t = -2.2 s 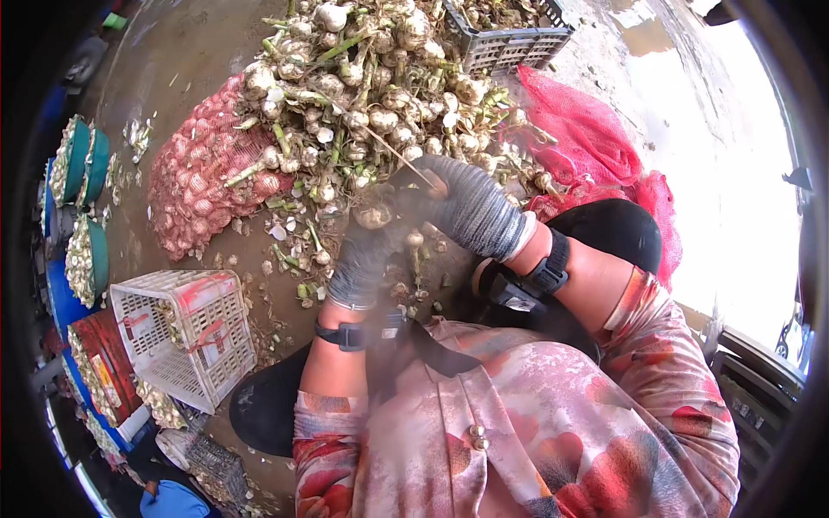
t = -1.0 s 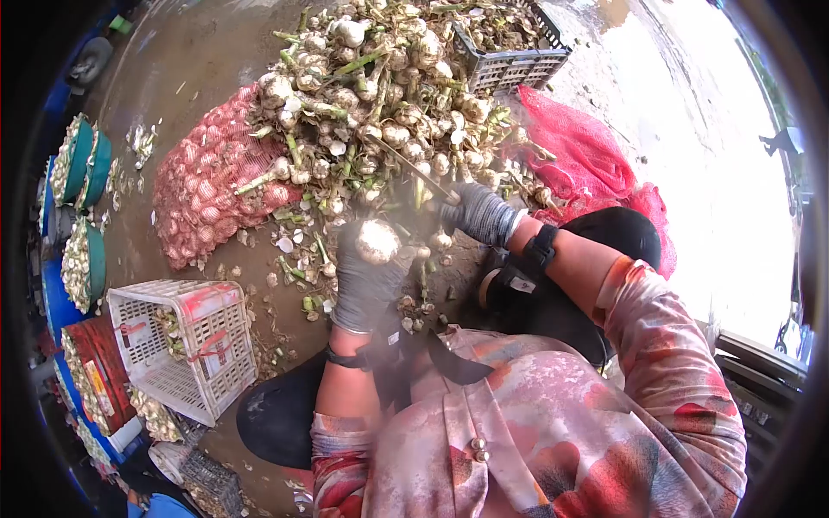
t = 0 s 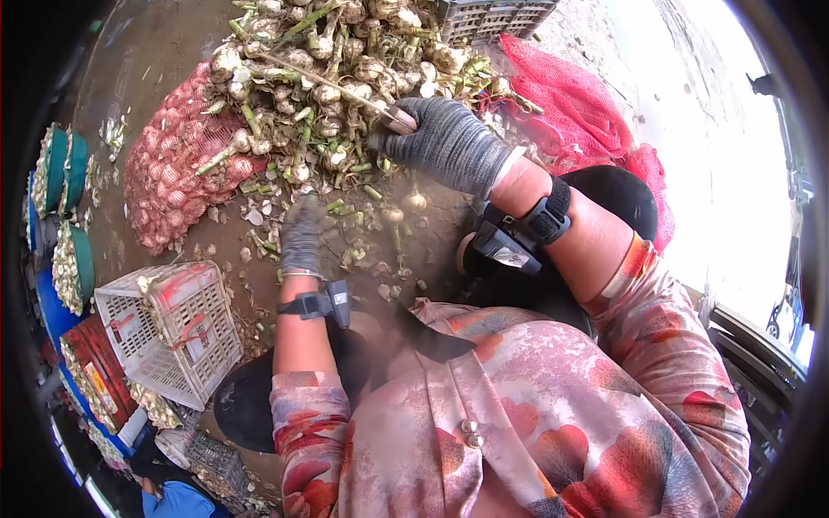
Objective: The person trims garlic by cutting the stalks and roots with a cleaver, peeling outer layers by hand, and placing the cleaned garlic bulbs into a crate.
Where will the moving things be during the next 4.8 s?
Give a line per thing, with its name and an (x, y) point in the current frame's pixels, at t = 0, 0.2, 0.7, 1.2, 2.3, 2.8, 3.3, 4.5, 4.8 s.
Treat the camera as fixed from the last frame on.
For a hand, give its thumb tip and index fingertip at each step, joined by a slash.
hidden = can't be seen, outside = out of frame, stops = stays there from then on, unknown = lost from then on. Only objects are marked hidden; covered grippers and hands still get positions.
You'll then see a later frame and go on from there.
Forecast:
steel cleaver: (337, 89) (344, 111) (342, 216) (350, 224) (397, 105) (427, 26) (363, 169) (335, 231) (382, 118)
garlic bulb: (392, 216) (395, 211) (326, 183) (326, 206) (140, 306) hidden hidden hidden hidden
garlic bulb: (414, 202) (414, 202) (414, 202) (414, 202) (414, 202) (382, 194) (350, 187) (321, 199) (304, 223)
left hand: (306, 214)/(303, 208) (405, 223)/(385, 212) (353, 203)/(352, 185) (362, 220)/(345, 198) (146, 292)/(155, 271) (420, 194)/(406, 190) (360, 196)/(358, 180) (350, 227)/(326, 199) (346, 227)/(309, 189)
right hand: (383, 145)/(394, 134) (388, 157)/(404, 145) (410, 205)/(403, 197) (415, 198)/(408, 185) (396, 141)/(406, 132) (422, 94)/(428, 90) (410, 187)/(418, 172) (395, 206)/(385, 195) (432, 158)/(434, 148)

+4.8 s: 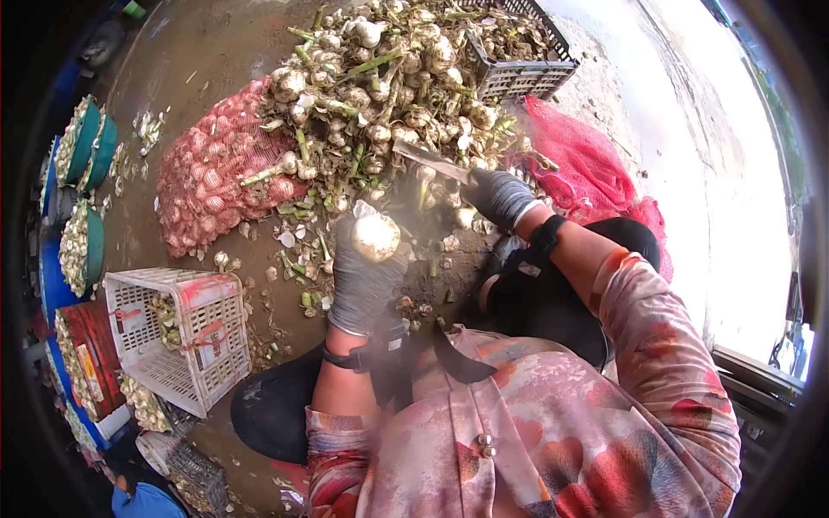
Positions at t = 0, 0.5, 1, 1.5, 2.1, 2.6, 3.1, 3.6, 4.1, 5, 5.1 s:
steel cleaver: (431, 162) (384, 265) (485, 106) (554, 181) (517, 191) (575, 228) (580, 174) (515, 150) (498, 81) (448, 159) (409, 204)
garlic bulb: (376, 236) (380, 225) (180, 270) hidden hidden hidden hidden hidden hidden hidden hidden
garlic bulb: hidden hidden hidden hidden hidden (507, 239) (478, 194) (531, 129) (509, 153) (407, 201) (399, 184)
left hand: (406, 246)/(379, 209) (405, 242)/(378, 209) (169, 271)/(177, 255) (259, 252)/(265, 235) (484, 230)/(482, 208) (504, 242)/(504, 228) (483, 199)/(480, 199) (536, 159)/(530, 157) (548, 178)/(519, 136) (418, 203)/(418, 177) (423, 209)/(415, 191)
right hand: (471, 201)/(472, 193) (452, 246)/(438, 231) (541, 143)/(542, 141) (564, 208)/(565, 207) (517, 220)/(515, 218) (568, 246)/(567, 245) (581, 193)/(576, 187) (561, 164)/(562, 157) (549, 148)/(542, 134) (453, 229)/(460, 235) (465, 232)/(463, 209)

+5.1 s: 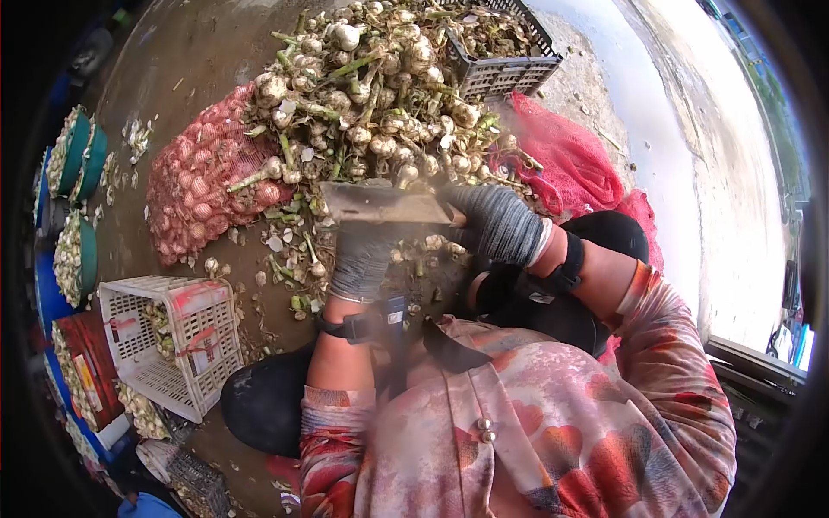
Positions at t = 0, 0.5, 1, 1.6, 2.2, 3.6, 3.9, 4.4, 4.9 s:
steel cleaver: (386, 206) (382, 242) (485, 78) (625, 55) (444, 160) (382, 240) (381, 242) (354, 219) (401, 153)
garlic bulb: (376, 186) (378, 208) (154, 282) hidden hidden hidden hidden hidden hidden
garlic bulb: hidden hidden hidden hidden hidden (382, 201) (379, 207) (336, 242) (179, 281)
left hand: (399, 211)/(392, 193) (400, 235)/(388, 209) (158, 274)/(166, 252) (505, 205)/(490, 192) (435, 189)/(431, 171) (392, 236)/(389, 214) (400, 235)/(390, 213) (370, 226)/(339, 202) (187, 268)/(183, 253)
right hand: (442, 232)/(440, 209) (449, 236)/(439, 220) (491, 139)/(500, 141) (608, 76)/(593, 85) (500, 185)/(502, 172) (452, 229)/(441, 218) (443, 217)/(431, 207) (420, 216)/(415, 196) (449, 172)/(456, 173)

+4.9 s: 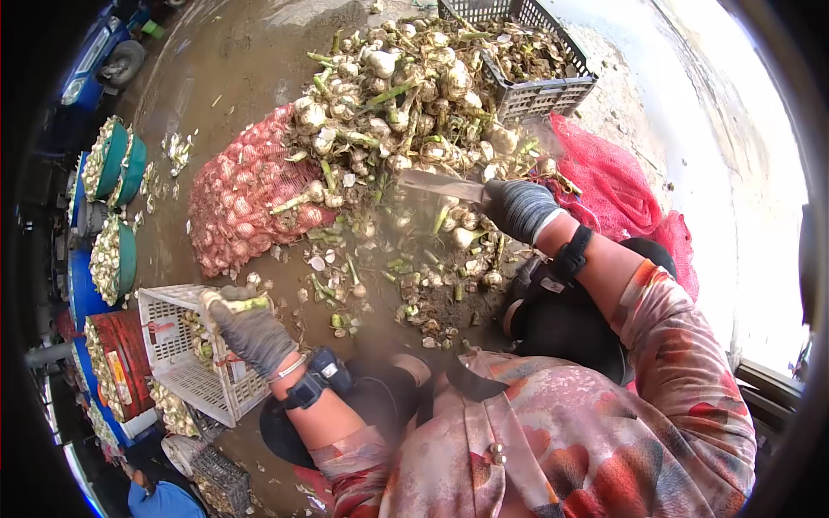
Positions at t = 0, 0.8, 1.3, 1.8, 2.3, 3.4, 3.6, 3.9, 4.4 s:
steel cleaver: (440, 185) (456, 123) (409, 223) (428, 228) (435, 158) (425, 280) (462, 175) (399, 269) (409, 247)
large garlic bulb: hidden hidden (445, 248) (425, 250) (400, 223) (421, 244) (408, 274) (393, 237) (387, 241)
left hand: (231, 295)/(227, 277) (379, 167)/(356, 148) (423, 223)/(440, 212) (436, 248)/(426, 243) (425, 246)/(407, 223) (427, 271)/(427, 244) (430, 277)/(425, 246) (427, 269)/(413, 241) (419, 267)/(391, 237)
right hand: (487, 206)/(494, 205) (488, 167)/(497, 160) (463, 233)/(462, 220) (472, 241)/(479, 230) (436, 236)/(438, 223) (479, 255)/(467, 237) (491, 210)/(494, 202) (459, 260)/(462, 243) (471, 244)/(470, 232)

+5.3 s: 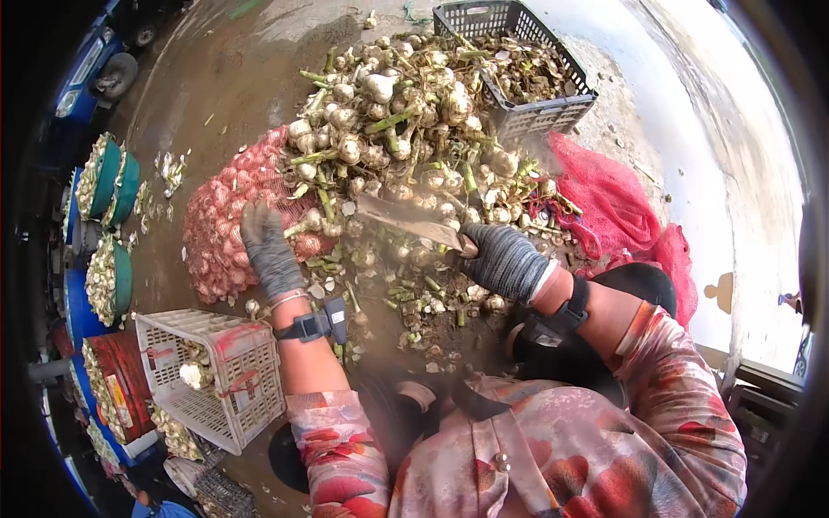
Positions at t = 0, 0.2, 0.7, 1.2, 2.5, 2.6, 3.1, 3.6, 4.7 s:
steel cleaver: (411, 221) (419, 204) (408, 246) (425, 270) (437, 206) (429, 205) (440, 215) (401, 281) (420, 193)
garlic bulb: hidden (328, 135) (402, 213) (424, 261) (179, 357) (179, 357) hidden hidden hidden
garlic bulb: hidden hidden hidden hidden hidden hidden hidden (395, 248) (426, 273)
left hand: (267, 217)/(247, 208) (354, 168)/(332, 133) (407, 248)/(398, 224) (440, 284)/(417, 255) (237, 337)/(216, 308) (260, 254)/(240, 249) (358, 207)/(339, 192) (398, 264)/(383, 241) (449, 280)/(409, 251)
right hand: (453, 258)/(463, 243) (459, 240)/(468, 227) (471, 255)/(462, 236) (483, 258)/(483, 246) (474, 242)/(485, 232) (464, 242)/(477, 233) (470, 246)/(476, 228) (457, 285)/(451, 267) (429, 275)/(440, 276)

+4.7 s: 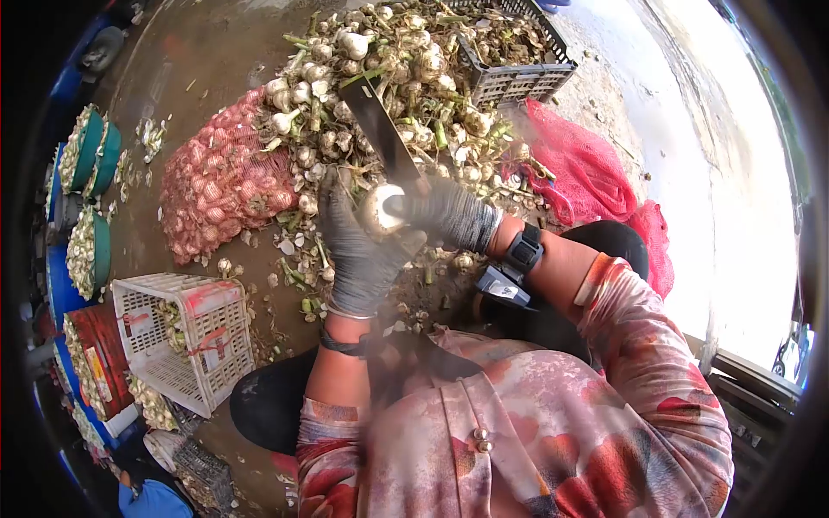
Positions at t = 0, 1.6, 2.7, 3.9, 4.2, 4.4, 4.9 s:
steel cleaver: (381, 132) (368, 201) (373, 153) (363, 207) (362, 250) (383, 215) (410, 133)
garlic bulb: hidden (360, 188) (385, 214) (350, 226) (349, 217) (349, 232) hidden
left hand: (407, 216)/(365, 182) (353, 200)/(362, 191) (358, 203)/(373, 187) (386, 219)/(378, 197) (376, 235)/(358, 214) (382, 235)/(354, 210) (217, 173)/(209, 168)
right hand: (386, 209)/(400, 216) (422, 210)/(420, 197) (390, 230)/(389, 201) (421, 223)/(424, 205) (427, 241)/(421, 228) (432, 220)/(431, 208) (417, 176)/(430, 173)

